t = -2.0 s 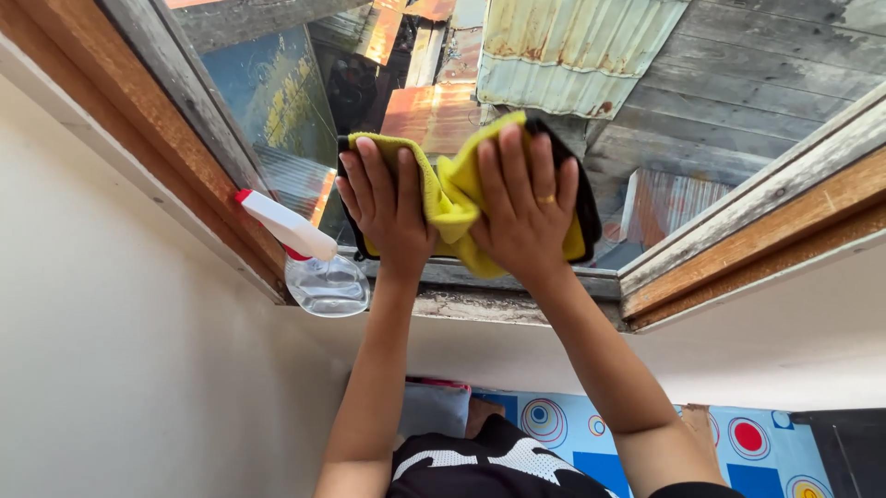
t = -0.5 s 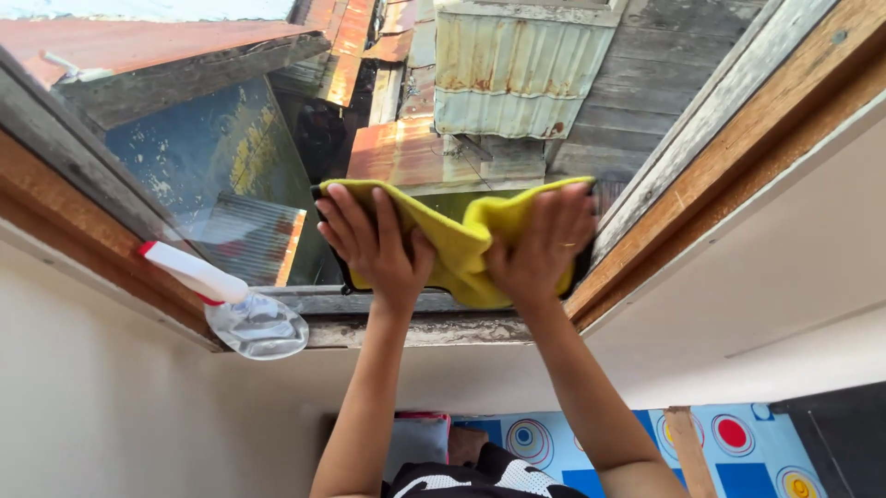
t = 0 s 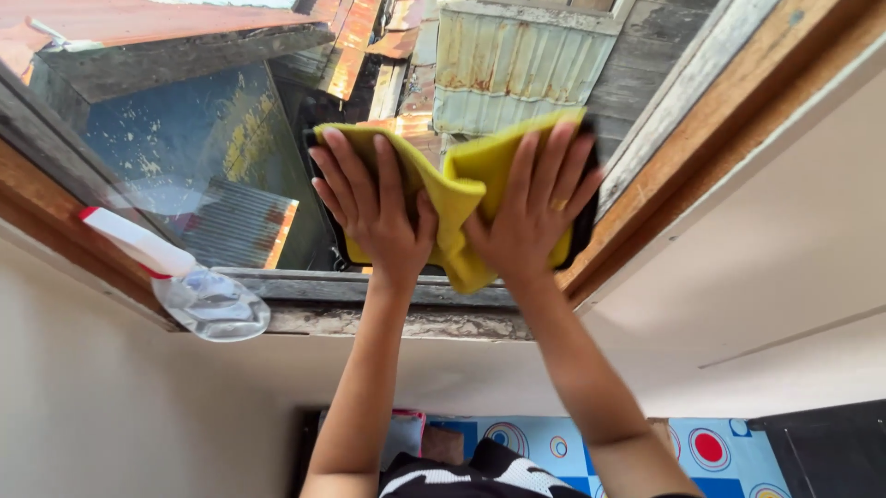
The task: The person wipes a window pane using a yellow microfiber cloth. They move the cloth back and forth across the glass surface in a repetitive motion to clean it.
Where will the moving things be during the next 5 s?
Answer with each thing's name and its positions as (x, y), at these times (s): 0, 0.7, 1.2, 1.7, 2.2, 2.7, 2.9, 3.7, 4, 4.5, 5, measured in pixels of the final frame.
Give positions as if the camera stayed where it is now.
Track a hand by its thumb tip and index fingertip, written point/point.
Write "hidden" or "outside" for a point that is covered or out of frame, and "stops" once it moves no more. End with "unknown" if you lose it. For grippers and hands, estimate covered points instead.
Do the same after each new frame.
yellow microfiber cloth: (454, 201) (467, 236) (444, 260) (436, 269) (436, 272) (432, 221) (433, 219) (425, 196) (421, 187) (427, 205) (412, 188)
left hand: (430, 191)/(384, 135) (425, 224)/(387, 177) (396, 250)/(354, 212) (388, 252)/(341, 214) (386, 257)/(343, 221) (370, 206)/(318, 151) (374, 207)/(325, 158) (355, 188)/(301, 141) (353, 170)/(287, 120) (389, 194)/(307, 150) (378, 173)/(293, 113)
right hand: (481, 185)/(530, 129) (496, 209)/(568, 170) (487, 245)/(547, 218) (467, 258)/(533, 232) (473, 257)/(547, 234) (511, 208)/(594, 179) (512, 211)/(595, 183) (516, 187)/(599, 155) (500, 178)/(600, 145) (489, 194)/(584, 168) (488, 165)/(599, 134)

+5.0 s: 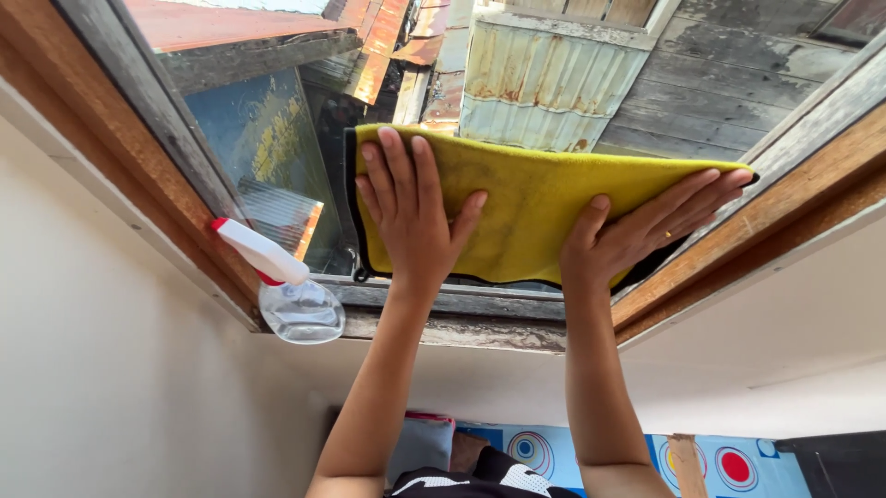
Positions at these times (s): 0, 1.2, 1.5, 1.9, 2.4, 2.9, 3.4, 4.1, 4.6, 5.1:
yellow microfiber cloth: (526, 210) (531, 215) (522, 249) (540, 218) (529, 249) (548, 229) (554, 222) (548, 234) (538, 241) (522, 264)
left hand: (488, 194)/(419, 137) (488, 199)/(418, 148) (486, 235)/(430, 191) (486, 199)/(417, 155) (482, 232)/(422, 197) (498, 214)/(429, 174) (492, 208)/(421, 172) (496, 214)/(430, 178) (494, 226)/(427, 183) (477, 246)/(427, 214)
right hand: (604, 192)/(720, 168) (598, 201)/(710, 173) (577, 239)/(670, 216) (616, 202)/(722, 177) (590, 235)/(683, 220) (614, 219)/(712, 195) (617, 207)/(726, 181) (615, 221)/(712, 198) (584, 231)/(688, 200) (571, 253)/(661, 240)

